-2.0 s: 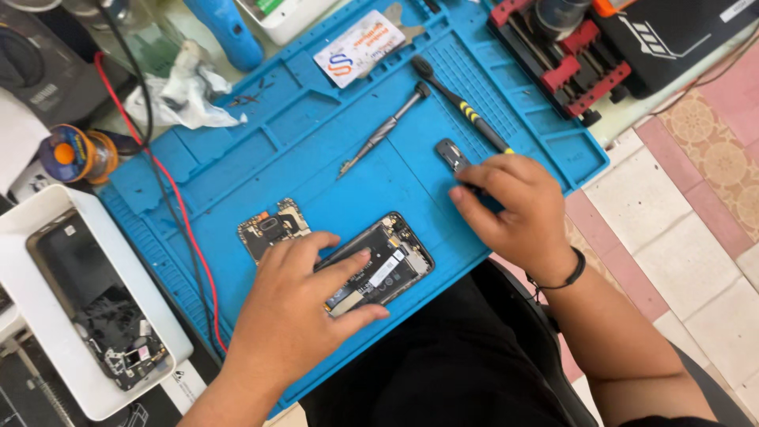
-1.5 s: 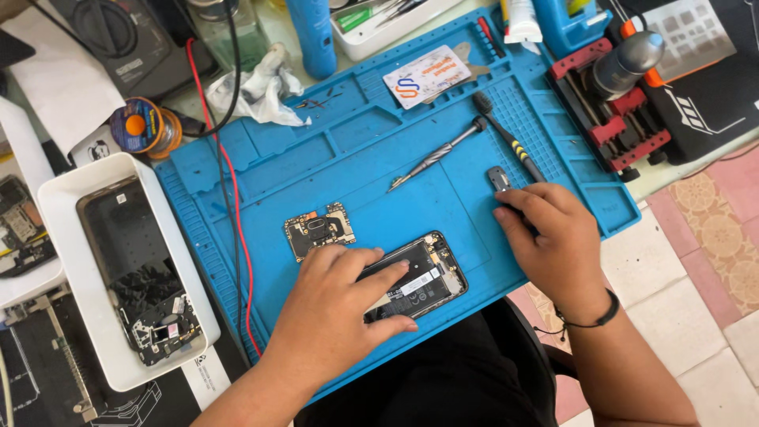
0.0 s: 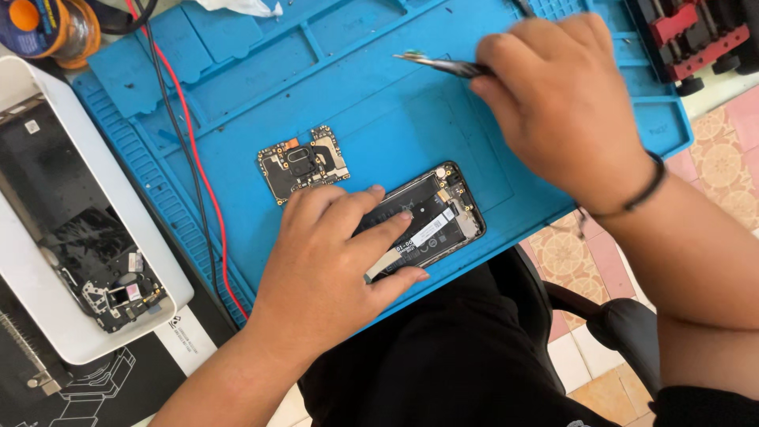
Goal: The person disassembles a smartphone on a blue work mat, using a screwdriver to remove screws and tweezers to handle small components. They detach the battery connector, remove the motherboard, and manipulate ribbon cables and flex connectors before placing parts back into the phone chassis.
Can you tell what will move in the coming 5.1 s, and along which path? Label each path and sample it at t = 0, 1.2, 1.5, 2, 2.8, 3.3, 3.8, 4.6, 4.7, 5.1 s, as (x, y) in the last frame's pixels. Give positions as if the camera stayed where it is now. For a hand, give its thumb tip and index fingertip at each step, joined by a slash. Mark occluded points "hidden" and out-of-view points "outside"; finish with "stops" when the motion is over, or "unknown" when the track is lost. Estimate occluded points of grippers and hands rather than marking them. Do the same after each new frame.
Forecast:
grey metal precision screwdriver: (472, 70) (498, 271) (494, 271) (491, 271) (489, 263) stops
right hand: (480, 87)/(491, 68) (501, 294)/(508, 275) (493, 290)/(505, 274) (488, 288)/(504, 274) (491, 282)/(502, 264) (483, 274)/(496, 256) (478, 269)/(492, 256) (488, 273)/(499, 258) (482, 269)/(495, 255) (478, 268)/(491, 258)

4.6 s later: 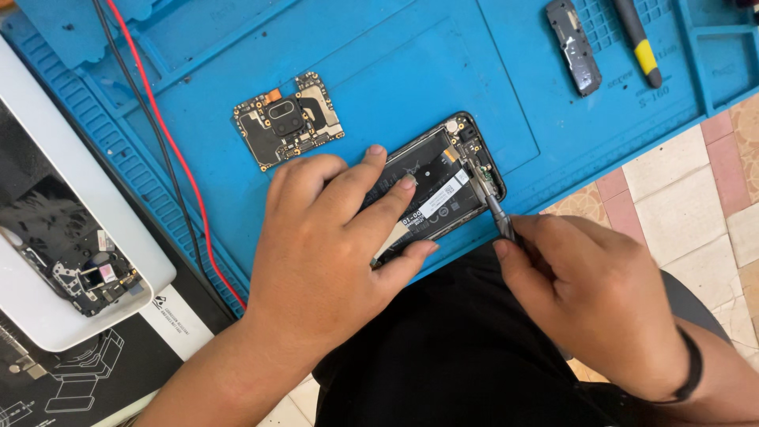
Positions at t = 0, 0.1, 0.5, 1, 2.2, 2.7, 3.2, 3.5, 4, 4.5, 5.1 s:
grey metal precision screwdriver: (505, 229) (502, 227) (501, 230) (544, 218) (478, 17) stops
small charging port circuit board: (477, 155) (477, 155) (477, 155) (477, 155) (477, 155) (471, 154) (467, 157) (469, 156) (467, 136) (467, 132) (473, 132)
left hand: (426, 252)/(406, 182) (425, 252)/(407, 181) (426, 252)/(406, 181) (424, 251)/(403, 186) (422, 253)/(404, 190) (421, 251)/(406, 191) (421, 253)/(406, 189) (422, 253)/(407, 189) (439, 196)/(410, 138) (457, 207)/(441, 135) (460, 210)/(441, 135)
right hand: (503, 245)/(517, 229) (498, 241)/(512, 224) (492, 239)/(508, 228) (540, 228)/(560, 214) (485, 187)/(492, 136) (481, 178)/(475, 161) (469, 185)/(474, 177) (473, 174)/(489, 168) (482, 149)/(494, 135) (480, 140)/(492, 144) (488, 139)/(502, 143)

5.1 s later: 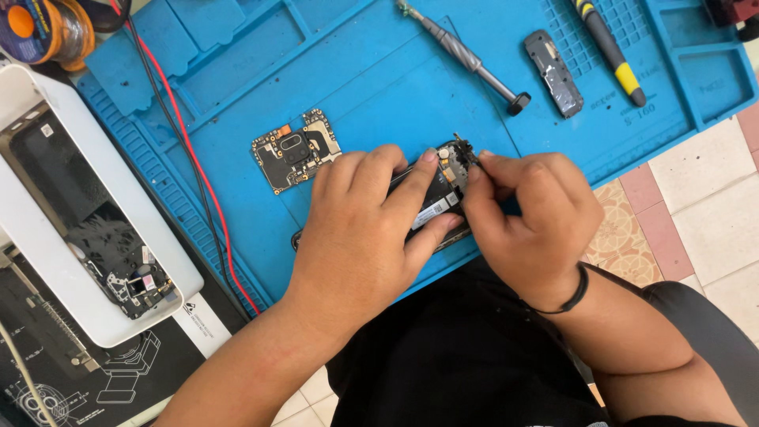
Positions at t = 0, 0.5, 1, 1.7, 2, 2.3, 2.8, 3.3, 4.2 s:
small charging port circuit board: (465, 154) (451, 181) (414, 203) (406, 203) (404, 221) (406, 221) (408, 224) (396, 77) (398, 76)
black flex ribbon cable: (432, 190) (432, 190) (432, 190) (432, 190) (432, 190) (432, 190) (432, 190) (432, 190) (398, 197)
left hand: (454, 227)/(433, 159) (435, 234)/(419, 160) (398, 241)/(379, 189) (395, 230)/(373, 191) (409, 252)/(394, 188) (405, 258)/(386, 199) (412, 260)/(393, 199) (333, 155)/(306, 120) (388, 214)/(385, 169)
right hand: (481, 161)/(492, 164) (493, 195)/(489, 160) (458, 206)/(445, 172) (442, 206)/(434, 193) (454, 207)/(433, 202) (459, 223)/(425, 199) (446, 216)/(425, 193) (427, 74)/(428, 45) (478, 206)/(468, 169)

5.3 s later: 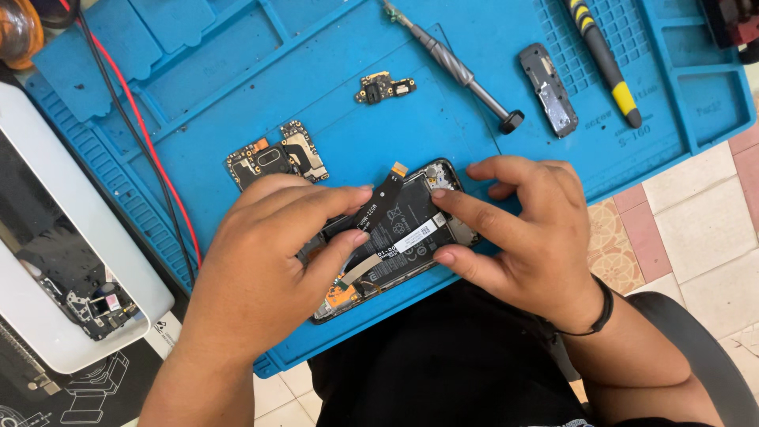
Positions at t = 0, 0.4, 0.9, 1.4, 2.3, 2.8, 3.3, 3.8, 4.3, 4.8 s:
black flex ribbon cable: (366, 213) (372, 209) (374, 216) (382, 223) (383, 253) (487, 231) (471, 235) (459, 234) (455, 231) (444, 246)
left hand: (365, 238)/(363, 191) (365, 237)/(366, 193) (386, 259)/(369, 196) (384, 267)/(370, 190) (328, 184)/(295, 131) (344, 197)/(304, 140) (340, 205)/(306, 153) (346, 212)/(308, 153) (407, 275)/(382, 200) (456, 288)/(451, 228)
right hand: (432, 255)/(443, 194) (453, 233)/(472, 187) (517, 201)/(515, 187) (505, 212)/(507, 190) (393, 276)/(364, 245) (504, 268)/(503, 258) (472, 273)/(489, 265) (471, 281)/(477, 271) (476, 299)/(484, 251) (512, 292)/(488, 242)

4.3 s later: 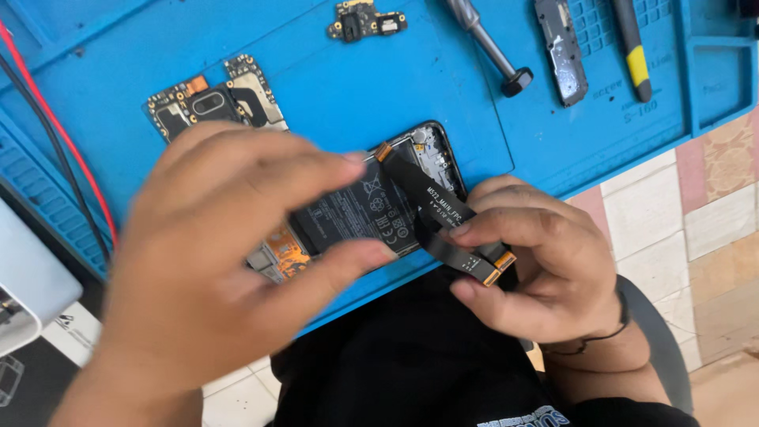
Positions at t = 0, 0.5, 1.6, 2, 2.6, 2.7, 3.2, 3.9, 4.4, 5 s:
black flex ribbon cable: (439, 208) (427, 226) (443, 226) (440, 236) (445, 247) (445, 247) (448, 247) (445, 248) stops
left hand: (383, 260)/(357, 166) (438, 274)/(437, 205) (422, 245)/(427, 213) (421, 255)/(429, 229) (427, 267)/(436, 249) (427, 269)/(436, 250) (433, 266)/(439, 252) (430, 269)/(437, 250) (421, 269)/(432, 246) (418, 264)/(429, 245)
right hand: (457, 285)/(471, 232) (496, 277)/(474, 222) (494, 255)/(486, 193) (503, 250)/(493, 193) (516, 228)/(514, 209) (516, 228)/(514, 209) (512, 223)/(511, 209) (514, 220)/(509, 212) (513, 224)/(510, 213) (504, 223)/(503, 214)

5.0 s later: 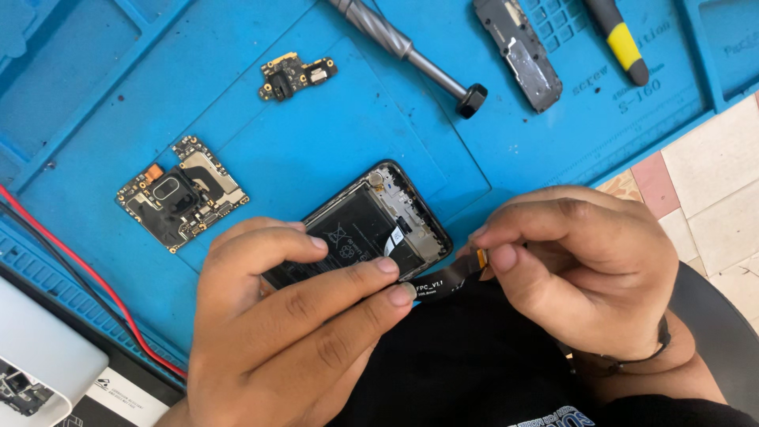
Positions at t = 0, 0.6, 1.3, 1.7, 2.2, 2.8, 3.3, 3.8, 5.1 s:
black flex ribbon cable: (421, 287) (412, 276) (412, 275) (416, 284) (422, 292) (427, 291) (427, 291) (424, 289) (401, 256)
left hand: (399, 309)/(403, 294) (390, 297)/(390, 272) (396, 299)/(391, 273) (401, 306)/(399, 283) (410, 325)/(404, 296) (415, 321)/(411, 293) (417, 317)/(412, 293) (412, 315)/(408, 290) (403, 324)/(358, 239)
right hand: (499, 242)/(496, 234) (509, 252)/(501, 231) (503, 270)/(500, 234) (495, 272)/(485, 231) (483, 263)/(475, 231) (483, 263)/(465, 230) (481, 259)/(467, 227) (481, 258)/(469, 220) (499, 284)/(495, 232)

